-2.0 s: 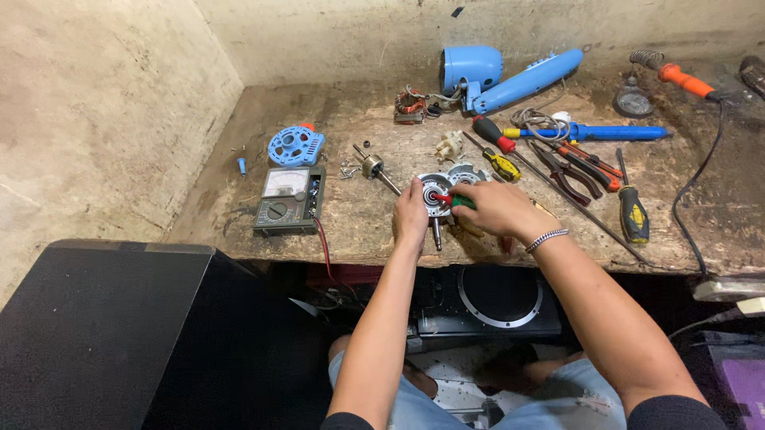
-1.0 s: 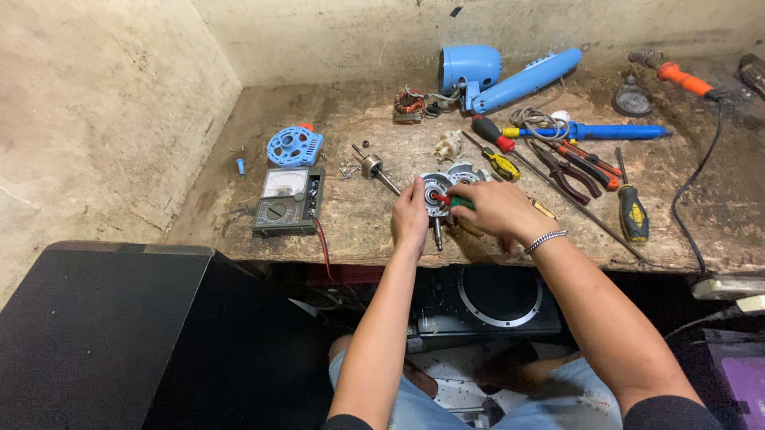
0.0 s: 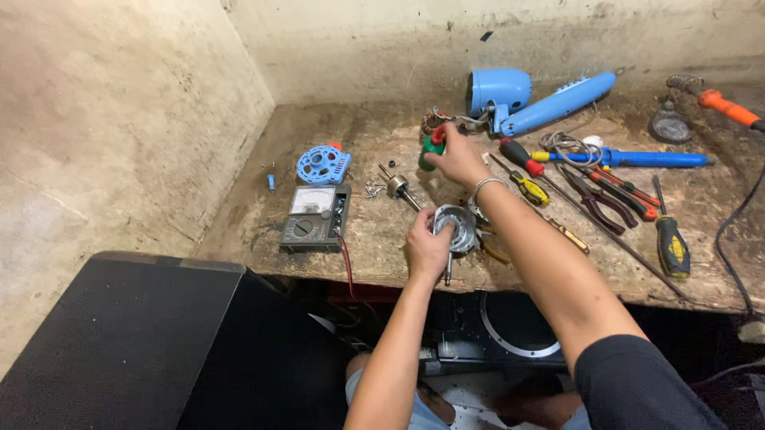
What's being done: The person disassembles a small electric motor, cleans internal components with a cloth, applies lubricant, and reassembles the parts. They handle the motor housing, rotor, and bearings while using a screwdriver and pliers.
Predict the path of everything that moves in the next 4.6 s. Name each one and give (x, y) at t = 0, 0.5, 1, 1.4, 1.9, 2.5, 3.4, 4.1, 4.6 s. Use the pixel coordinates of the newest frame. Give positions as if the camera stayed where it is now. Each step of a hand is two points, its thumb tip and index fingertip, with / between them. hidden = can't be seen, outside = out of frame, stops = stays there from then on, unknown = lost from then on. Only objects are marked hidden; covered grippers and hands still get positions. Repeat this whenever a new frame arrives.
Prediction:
metal motor housing with side pin: (454, 227) (454, 227) (448, 229) (452, 222) (450, 219) (452, 203) (452, 208) (444, 204) (445, 205)
motor rotor with steel shaft: (398, 186) (398, 186) (401, 163) (503, 159) (494, 218) (478, 206) (461, 209) stops
left hand: (450, 225)/(439, 214) (452, 225)/(440, 213) (450, 223)/(437, 219) (438, 213)/(436, 208) (436, 214)/(433, 206) (448, 198)/(435, 189) (434, 195)/(458, 197) (431, 191)/(447, 198) (430, 195)/(439, 201)
right hand: (423, 157)/(436, 140) (408, 137)/(403, 121) (388, 174)/(403, 167) (483, 180)/(497, 143) (483, 234)/(495, 199) (468, 224)/(485, 193) (470, 209)/(470, 194) (475, 196)/(483, 213) (479, 199)/(488, 221)

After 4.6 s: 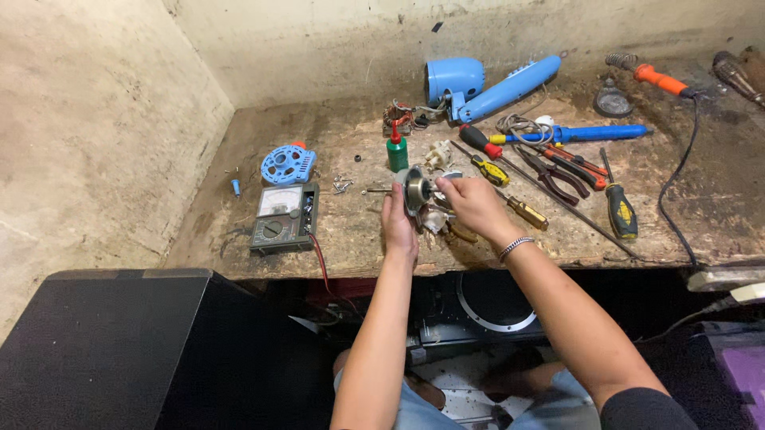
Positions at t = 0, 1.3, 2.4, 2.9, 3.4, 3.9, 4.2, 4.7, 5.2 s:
right hand: (440, 181)/(451, 202) (423, 204)/(424, 184) (428, 194)/(429, 181) (423, 211)/(420, 184) (423, 188)/(433, 188) (437, 203)/(442, 196) (437, 189)/(452, 210) (437, 192)/(449, 210) (435, 194)/(447, 205)

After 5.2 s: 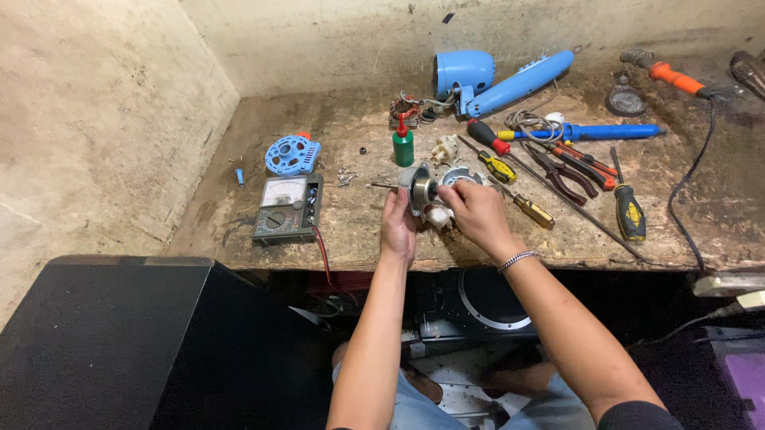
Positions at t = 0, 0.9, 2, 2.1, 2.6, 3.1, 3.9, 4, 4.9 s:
metal motor housing with side pin: (417, 190) (420, 187) (433, 191) (432, 190) (427, 191) (427, 189) (430, 186) stops
motor rotor with steel shaft: (424, 190) (435, 189) (440, 202) (437, 200) (435, 198) (433, 197) (438, 191) (438, 188) (428, 177)
left hand: (403, 189)/(408, 183) (431, 198)/(418, 177) (438, 211)/(422, 168) (440, 210)/(422, 168) (439, 214)/(415, 168) (440, 215)/(413, 169) (445, 212)/(417, 166) (447, 210)/(420, 164) (443, 216)/(426, 177)
right hand: (441, 189)/(452, 201) (453, 190)/(456, 188) (442, 206)/(460, 212) (439, 204)/(462, 213) (444, 203)/(456, 206) (448, 201)/(457, 207) (446, 192)/(458, 194) (446, 188)/(458, 190) (422, 159)/(438, 156)

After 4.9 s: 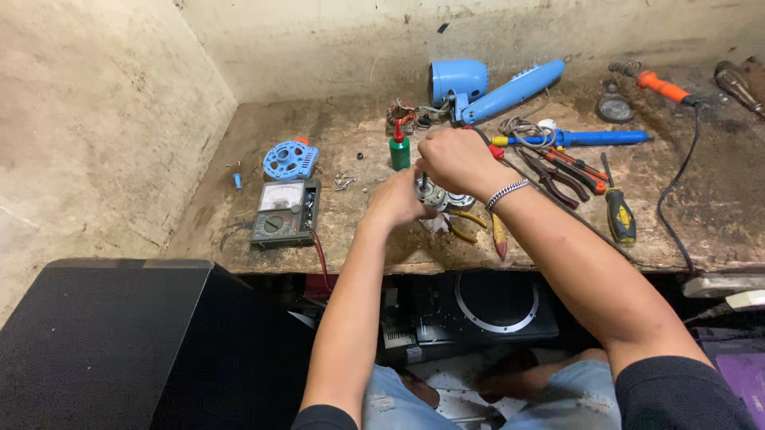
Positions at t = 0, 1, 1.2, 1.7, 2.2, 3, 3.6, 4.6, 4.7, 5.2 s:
metal motor housing with side pin: (429, 193) (426, 195) (427, 194) (423, 192) (427, 195) (427, 193) (410, 190) (399, 192) (398, 191) (393, 195)
motor rotor with steel shaft: (424, 180) (422, 183) (423, 182) (418, 182) hidden hidden (403, 186) (405, 190) (403, 190) (397, 194)
round perforated metal motor end cover: (459, 197) (459, 197) (459, 197) (459, 197) (459, 197) (459, 197) (459, 197) (455, 180) stops
left hand: (440, 218)/(423, 180) (436, 220)/(422, 182) (439, 218)/(425, 178) (439, 213)/(422, 178) (442, 214)/(427, 177) (437, 215)/(422, 179) (429, 206)/(403, 171) (377, 176)/(403, 178) (375, 179)/(400, 180) (367, 185)/(397, 183)
right hand: (419, 163)/(434, 160) (415, 160)/(434, 161) (416, 167)/(430, 161) (413, 162)/(426, 161) (413, 164)/(423, 162) (413, 159)/(426, 156) (404, 144)/(421, 160) (449, 206)/(454, 190) (450, 206)/(456, 192) (449, 207)/(462, 176)

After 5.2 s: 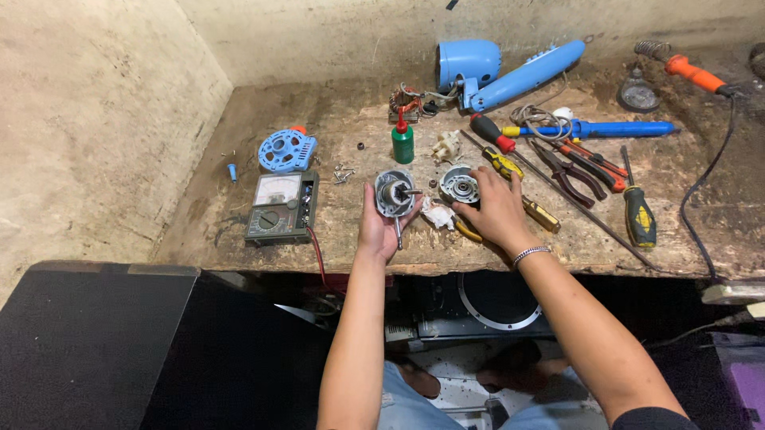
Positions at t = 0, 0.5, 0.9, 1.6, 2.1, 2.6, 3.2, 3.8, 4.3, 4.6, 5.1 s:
metal motor housing with side pin: (393, 193) (389, 195) (388, 196) (388, 196) (388, 195) (388, 195) (389, 194) (390, 193) (381, 186) (374, 189) (376, 190)
motor rotor with steel shaft: (398, 192) (393, 193) (392, 194) (391, 195) (392, 194) (392, 194) (392, 193) (395, 190) (393, 190) (382, 189) (383, 190)
left hand: (366, 182)/(398, 180) (362, 185)/(398, 180) (362, 186)/(395, 180) (361, 187)/(395, 180) (361, 187)/(395, 179) (361, 186)/(390, 178) (363, 185)/(388, 179) (368, 184)/(389, 178) (393, 185)/(381, 193) (373, 186)/(355, 184) (438, 210)/(416, 185)
right hand: (453, 207)/(469, 174) (453, 206)/(468, 177) (454, 206)/(469, 177) (456, 206)/(469, 179) (448, 207)/(463, 179) (454, 208)/(464, 185) (460, 207)/(472, 177) (468, 196)/(475, 180) (467, 198)/(472, 184) (470, 190)/(471, 181) (487, 172)/(476, 182)

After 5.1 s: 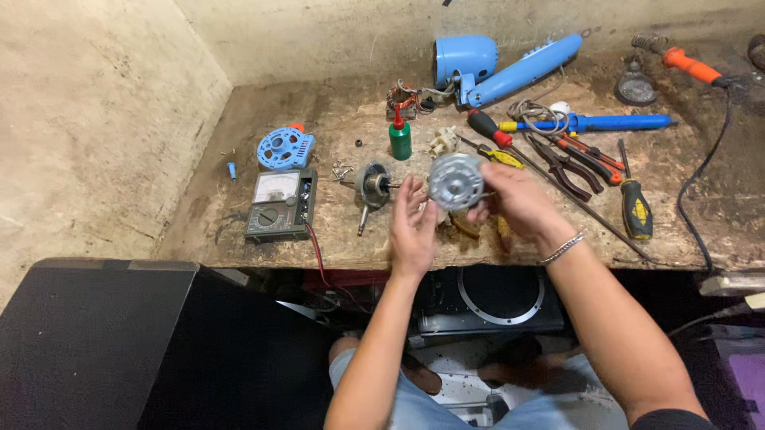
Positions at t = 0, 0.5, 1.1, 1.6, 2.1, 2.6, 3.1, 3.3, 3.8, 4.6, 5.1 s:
round perforated metal motor end cover: (455, 182) (392, 224) (401, 229) (423, 215) (431, 212) (432, 213) (433, 211) (432, 211) (435, 209) stops
stained white cloth: (440, 215) (440, 202) (440, 202) (456, 185) stops
small yellow-handled pliers: (463, 225) (461, 209) (459, 193) (487, 192) stops
screwdriver with amber handle: (532, 205) (532, 205) (532, 205) (532, 205) (532, 205) (532, 205) (532, 205) (526, 196) (507, 182) (447, 208) (449, 211)
brush with red-tipped yellow handle: (503, 232) (495, 191) (519, 216) (517, 211) stops
left hand: (432, 203)/(410, 179) (384, 220)/(377, 214) (398, 228)/(391, 220) (423, 226)/(404, 213) (453, 228)/(413, 193) (446, 235)/(419, 191) (454, 233)/(413, 190) (451, 232)/(413, 190) (452, 230)/(412, 190) (451, 215)/(423, 196) (441, 217)/(424, 194)
right hand: (480, 165)/(469, 175) (459, 217)/(450, 212) (455, 213)/(458, 210) (493, 176)/(486, 163) (508, 175)/(509, 158) (498, 201)/(500, 185) (529, 192)/(527, 166) (522, 200)/(521, 174) (510, 193)/(502, 180) (456, 214)/(449, 214) (457, 224)/(455, 223)

